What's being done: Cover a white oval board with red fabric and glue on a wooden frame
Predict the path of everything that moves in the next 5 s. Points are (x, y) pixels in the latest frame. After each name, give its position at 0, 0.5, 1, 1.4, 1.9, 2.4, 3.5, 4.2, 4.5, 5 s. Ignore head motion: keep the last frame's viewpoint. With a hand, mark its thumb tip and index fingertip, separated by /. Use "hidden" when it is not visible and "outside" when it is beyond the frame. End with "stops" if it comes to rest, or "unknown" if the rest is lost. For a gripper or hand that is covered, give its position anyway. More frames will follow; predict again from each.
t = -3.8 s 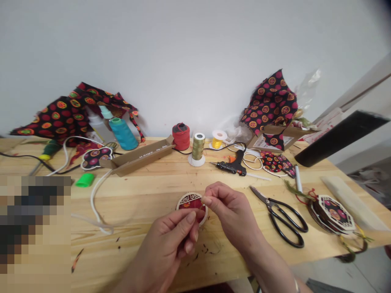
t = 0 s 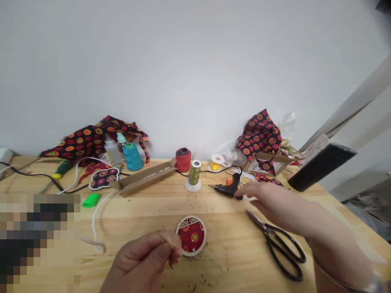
bunch of gold thread strands: (171, 239) (173, 241) (174, 243) (172, 220) (181, 222) (183, 227) (203, 245) (206, 251) (205, 252) (205, 245)
right hand: (252, 184)/(249, 190) (193, 177)/(200, 153) (191, 169)/(193, 154) (188, 199)/(175, 198) (184, 231)/(172, 227) (194, 235)/(196, 242) (219, 247)/(219, 256) (212, 249)/(211, 266) (212, 250)/(208, 263) (212, 239)/(206, 246)

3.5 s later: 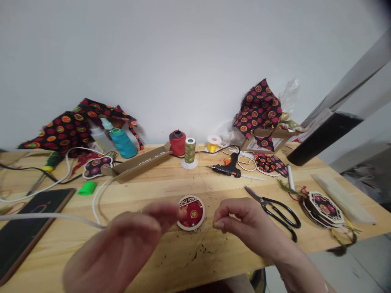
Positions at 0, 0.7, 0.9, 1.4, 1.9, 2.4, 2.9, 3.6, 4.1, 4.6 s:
black-handled scissors: (272, 209) (272, 209) (272, 209) (272, 209) (272, 209) (271, 211) (263, 240) (224, 253) (219, 247) (220, 245)
bunch of gold thread strands: (197, 221) (202, 226) (201, 227) (201, 221) (195, 214) (192, 214) (192, 214) (193, 216) (192, 217) (191, 218)
left hand: (131, 207)/(144, 228) (203, 227)/(213, 221) (199, 229)/(208, 234) (198, 223)/(201, 238) (194, 216)/(197, 216) (191, 213)/(194, 213) unknown
right hand: (214, 221)/(214, 230) (207, 223)/(207, 238) (208, 224)/(204, 236) (207, 215)/(202, 222) (222, 203)/(213, 202) (279, 215)/(273, 208) (255, 249)/(249, 232) (226, 281)/(222, 274) (221, 264)/(217, 266) (221, 262)/(220, 267)

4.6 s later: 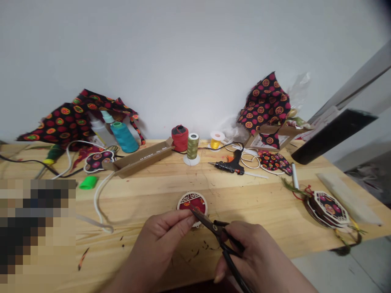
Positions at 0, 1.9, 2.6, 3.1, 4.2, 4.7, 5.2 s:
black-handled scissors: (225, 243) (274, 211) stops
bunch of gold thread strands: (194, 215) (192, 214) (199, 219) (205, 216) (194, 212) stops
left hand: (197, 217)/(204, 211) (187, 211)/(190, 209) (198, 215)/(203, 209) (199, 225)/(209, 228) (195, 208)/(199, 200) stops
right hand: (224, 259)/(224, 264) (218, 218)/(215, 226) (210, 221)/(204, 227) (211, 208)/(206, 218) (192, 220)/(194, 227) (191, 222)/(196, 232) (190, 223)/(194, 233)

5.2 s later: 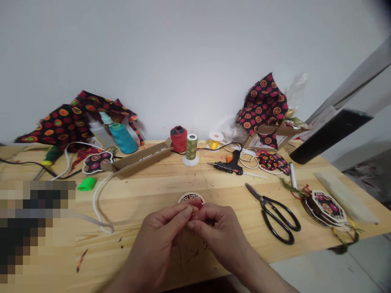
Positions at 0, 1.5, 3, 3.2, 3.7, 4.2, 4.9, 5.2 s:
bunch of gold thread strands: (192, 213) (198, 214) (200, 207) (201, 206) (200, 207) (199, 214) (188, 198) (185, 197)
left hand: (194, 210)/(198, 201) (200, 217)/(206, 214) (202, 213)/(204, 222) (202, 213)/(204, 224) (198, 212)/(198, 234) (202, 217)/(206, 232) (189, 200)/(194, 197) (185, 195)/(187, 181)
right hand: (188, 224)/(193, 234) (199, 209)/(200, 217) (204, 198)/(207, 209) (205, 199)/(208, 208) (212, 192)/(204, 202) (197, 210)/(202, 218) (191, 200)/(181, 191) (185, 205)/(174, 216)

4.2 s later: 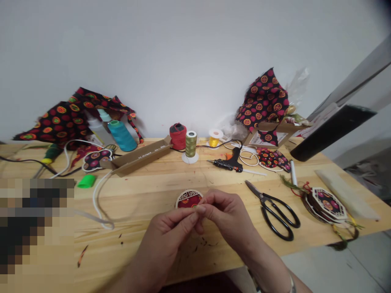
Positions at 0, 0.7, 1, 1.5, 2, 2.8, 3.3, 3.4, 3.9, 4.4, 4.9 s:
bunch of gold thread strands: (197, 211) (186, 195) (183, 193) (178, 195) (180, 212) (179, 202) (188, 202) (193, 199) (199, 197) (191, 225) (188, 237)
left hand: (201, 213)/(204, 228) (187, 196)/(192, 194) (184, 192)/(185, 178) (170, 186)/(175, 186) (157, 203)/(151, 220) (181, 207)/(183, 214) (188, 210)/(196, 215) (189, 209)/(196, 211) (196, 223)/(202, 228) (194, 213)/(198, 215) (193, 208)/(193, 214)
right hand: (195, 206)/(201, 214) (189, 197)/(179, 188) (183, 201)/(172, 213) (195, 203)/(193, 216) (214, 183)/(211, 192) (183, 207)/(180, 196) (192, 195)/(196, 202) (198, 188)/(202, 194) (202, 165)/(206, 172) (198, 217)/(194, 232) (191, 260)/(196, 275)

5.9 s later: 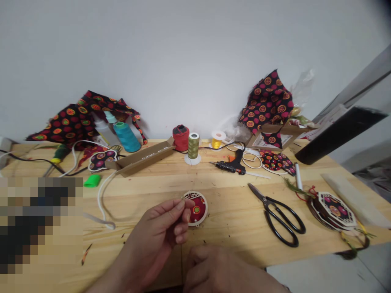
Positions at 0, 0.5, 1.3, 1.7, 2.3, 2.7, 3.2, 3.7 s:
black-handled scissors: (276, 212) (276, 212) (276, 212) (273, 212) (262, 219) (239, 249) (228, 244) (226, 241)
bunch of gold thread strands: (182, 246) (183, 220) (185, 205) (181, 204) (184, 204) (185, 206) (189, 214) (190, 214)
left hand: (190, 205)/(192, 207) (189, 208)/(192, 212) (185, 212)/(187, 216) (180, 209)/(183, 212) (184, 210)/(186, 214) (189, 211)/(189, 218) (194, 217)/(196, 229) (194, 217)/(196, 228)

